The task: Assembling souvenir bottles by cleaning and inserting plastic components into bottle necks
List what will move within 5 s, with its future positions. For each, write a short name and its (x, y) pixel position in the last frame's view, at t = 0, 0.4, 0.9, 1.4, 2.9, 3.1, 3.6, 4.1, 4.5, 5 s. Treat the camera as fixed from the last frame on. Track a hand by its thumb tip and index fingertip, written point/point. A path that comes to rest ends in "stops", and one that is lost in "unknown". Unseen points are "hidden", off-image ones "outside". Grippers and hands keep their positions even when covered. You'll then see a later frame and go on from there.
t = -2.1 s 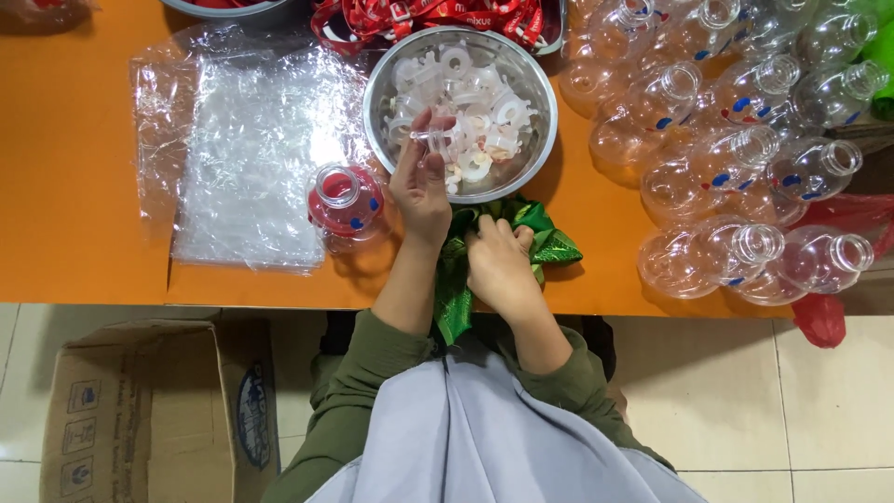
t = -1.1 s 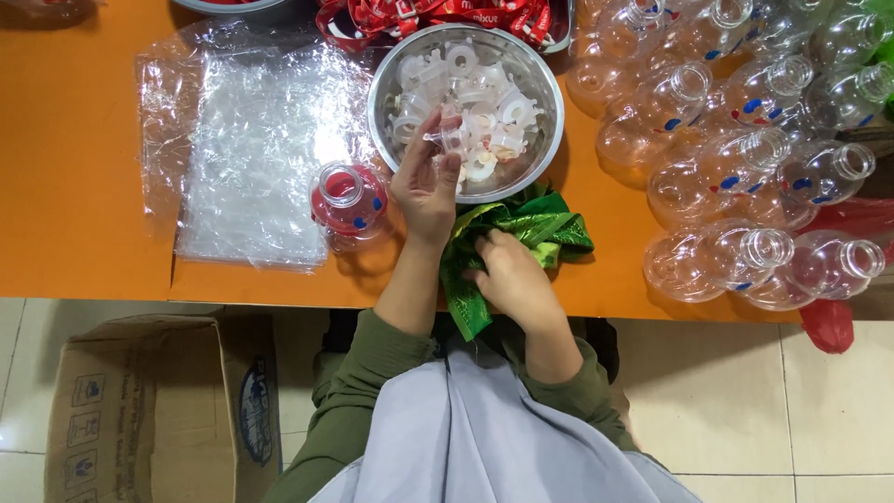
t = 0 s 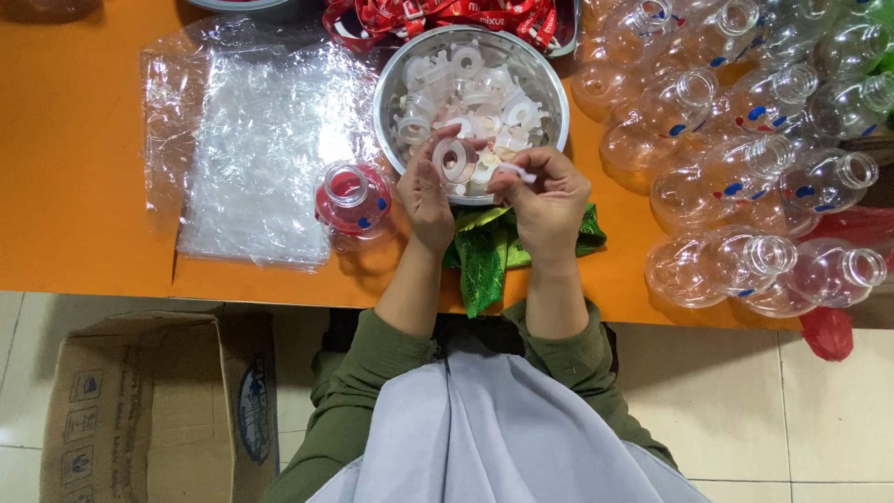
clear plastic bottle cap: (450, 159) (456, 161) (460, 166) (466, 176) (485, 163) stops
white plastic cap insert: (514, 173) (513, 167) (499, 172) (473, 172) (486, 159) stops
left hand: (417, 166)/(456, 128) (426, 167)/(460, 129) (423, 162)/(469, 134) (436, 162)/(457, 199) (481, 166)/(478, 140) (483, 166)/(481, 142) (482, 165)/(481, 142) (489, 164)/(493, 140) stops
right hand: (490, 176)/(510, 169) (517, 159)/(505, 167) (504, 166)/(526, 141) (455, 175)/(464, 176) (488, 167)/(499, 155) (484, 166)/(500, 152) (487, 164)/(502, 143) (494, 155)/(511, 140) (494, 172)/(499, 143) (497, 174)/(502, 141)

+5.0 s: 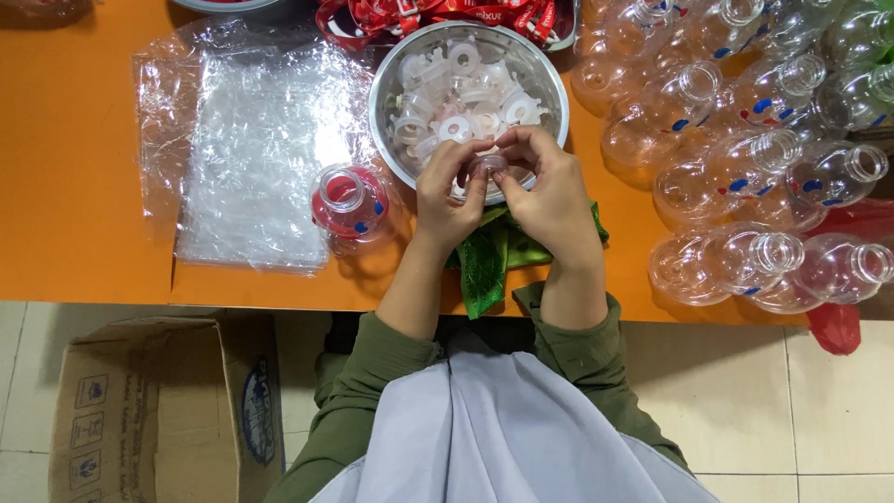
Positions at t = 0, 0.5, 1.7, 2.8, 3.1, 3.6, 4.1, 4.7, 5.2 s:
clear plastic bottle cap: (487, 165) (485, 153) (480, 147) (485, 144) (485, 149) (485, 149) (484, 149) (484, 161) (496, 151)
white plastic cap insert: (487, 162) (485, 151) (480, 144) (485, 143) (485, 146) (487, 147) (486, 146) (484, 158) (493, 154)
left hand: (487, 163)/(492, 140) (485, 161)/(436, 114) (476, 151)/(466, 122) (479, 151)/(475, 127) (480, 152)/(478, 132) (482, 158)/(486, 142) (473, 153)/(477, 135) (482, 164)/(456, 114) (499, 170)/(480, 118)
right hand: (493, 175)/(497, 141) (496, 152)/(496, 129) (480, 153)/(501, 124) (484, 145)/(501, 114) (487, 140)/(502, 128) (490, 141)/(501, 129) (487, 150)/(499, 128) (490, 158)/(487, 126) (493, 153)/(511, 113)

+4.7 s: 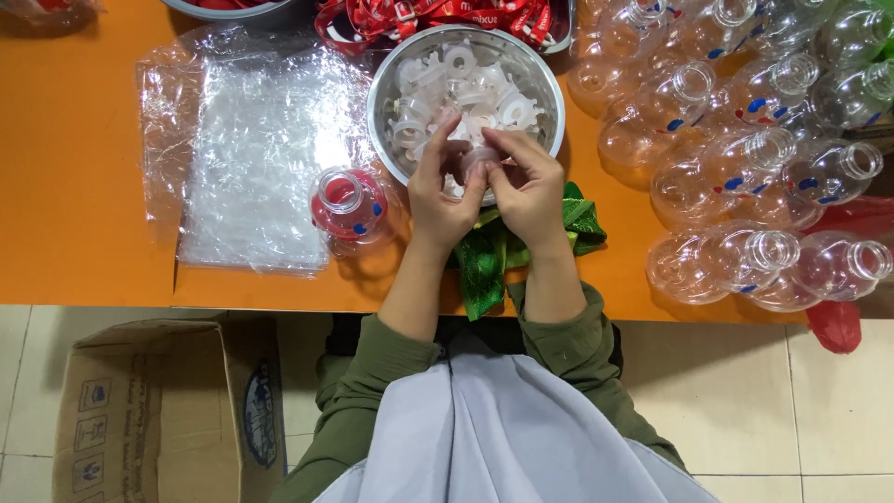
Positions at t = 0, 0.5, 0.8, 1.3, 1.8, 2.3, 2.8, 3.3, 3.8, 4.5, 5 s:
left hand: (479, 165)/(452, 116) (496, 171)/(476, 120) (475, 159)/(467, 121) (478, 161)/(472, 123) (469, 162)/(466, 122) (468, 161)/(461, 124) (473, 162)/(467, 124) (465, 159)/(457, 117) (473, 160)/(466, 115) (468, 161)/(464, 120) (464, 155)/(439, 113)
right hand: (487, 159)/(483, 128) (490, 154)/(506, 115) (480, 156)/(494, 118) (481, 147)/(488, 120) (482, 147)/(484, 137) (476, 161)/(482, 126) (489, 159)/(485, 130) (483, 151)/(479, 125) stops

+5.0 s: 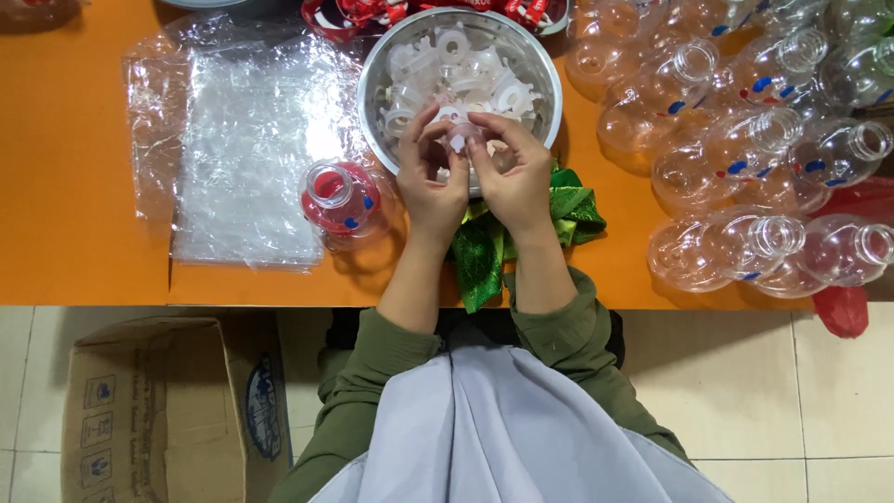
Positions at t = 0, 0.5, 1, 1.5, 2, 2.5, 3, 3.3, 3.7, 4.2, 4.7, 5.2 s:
left hand: (455, 145)/(427, 102) (458, 147)/(436, 113) (472, 147)/(448, 102) (471, 143)/(432, 104) (477, 149)/(442, 106) (470, 147)/(439, 105) (465, 148)/(441, 108) (449, 144)/(428, 105) (452, 141)/(431, 101) (457, 147)/(440, 109) (458, 154)/(449, 119) (464, 150)/(451, 113)
right hand: (468, 136)/(468, 112) (468, 149)/(463, 113) (489, 130)/(489, 101) (467, 136)/(474, 128) (471, 138)/(474, 137) (471, 138)/(472, 138) (467, 140)/(469, 137) (455, 138)/(462, 132) (463, 134)/(465, 133) (463, 137)/(498, 148) (463, 147)/(487, 138) (468, 146)/(495, 127)

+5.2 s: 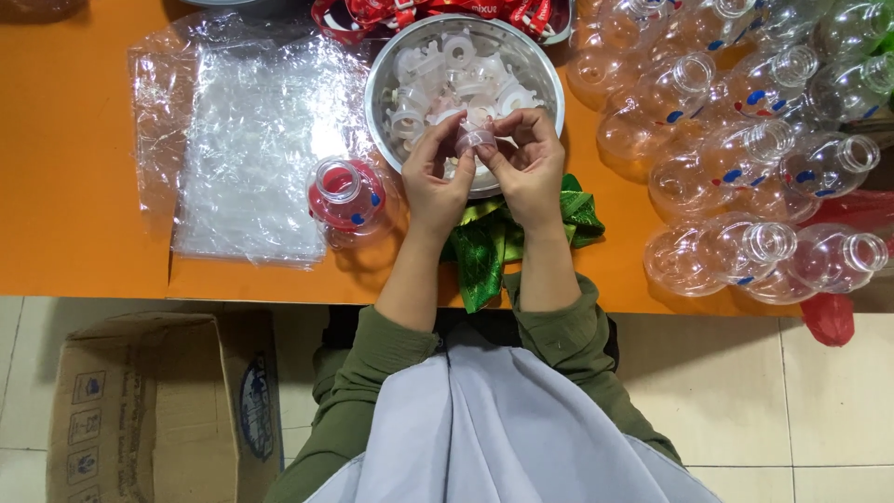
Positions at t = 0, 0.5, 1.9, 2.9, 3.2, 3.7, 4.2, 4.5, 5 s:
clear plastic bottle cap: (475, 141) (476, 140) (477, 131) (510, 183) (502, 199) (474, 201) (452, 204) (438, 214) (445, 215)
white plastic cap insert: (475, 142) (476, 141) (477, 132) (509, 185) (500, 199) (475, 202) (455, 205) (442, 213) (446, 213)
clear snowman bottle with red collar: (348, 198) (348, 198) (348, 198) (348, 198) (348, 198) (348, 198) (349, 208) (403, 236) (434, 228)
left hand: (472, 149)/(461, 111) (476, 151)/(464, 112) (469, 144)/(461, 110) (517, 213)/(431, 135) (515, 221)/(449, 150) (357, 202)/(333, 179) (381, 208)/(330, 172) (434, 247)/(409, 202) (457, 242)/(439, 197)
right hand: (476, 145)/(504, 127) (475, 138)/(492, 120) (478, 137)/(491, 131) (508, 185)/(548, 153) (499, 223)/(522, 160) (464, 224)/(492, 163) (450, 223)/(470, 168) (443, 234)/(452, 200) (430, 237)/(434, 198)

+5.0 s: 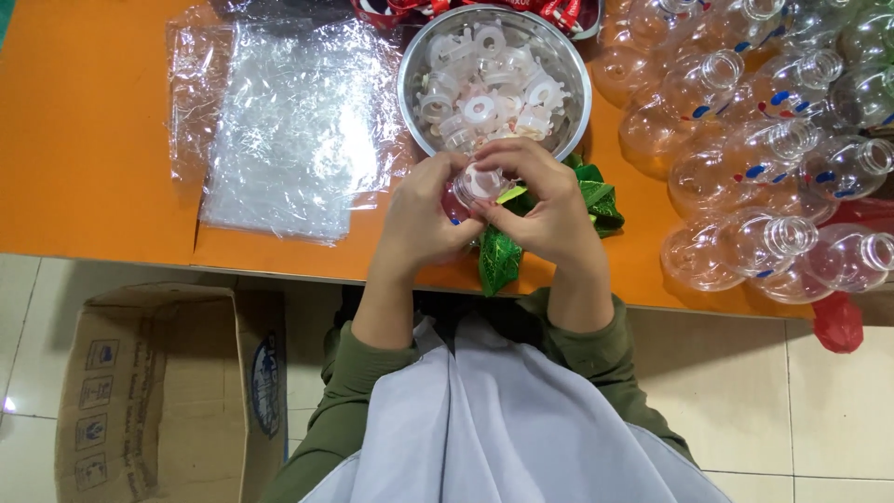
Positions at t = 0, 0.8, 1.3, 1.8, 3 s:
clear plastic bottle cap: (482, 182) (484, 183) (487, 180) (478, 179) (343, 122)
white plastic cap insert: (483, 180) (484, 182) (487, 179) (478, 178) (343, 118)
clear snowman bottle with red collar: (462, 204) (466, 206) (468, 205) (463, 205) (363, 161)
left hand: (486, 217)/(471, 171) (501, 214)/(474, 167) (501, 216)/(477, 163) (505, 215)/(480, 165) (280, 118)/(338, 106)
right hand: (465, 203)/(474, 164) (476, 211)/(464, 135) (474, 199)/(470, 129) (467, 209)/(472, 136) (364, 210)/(388, 137)

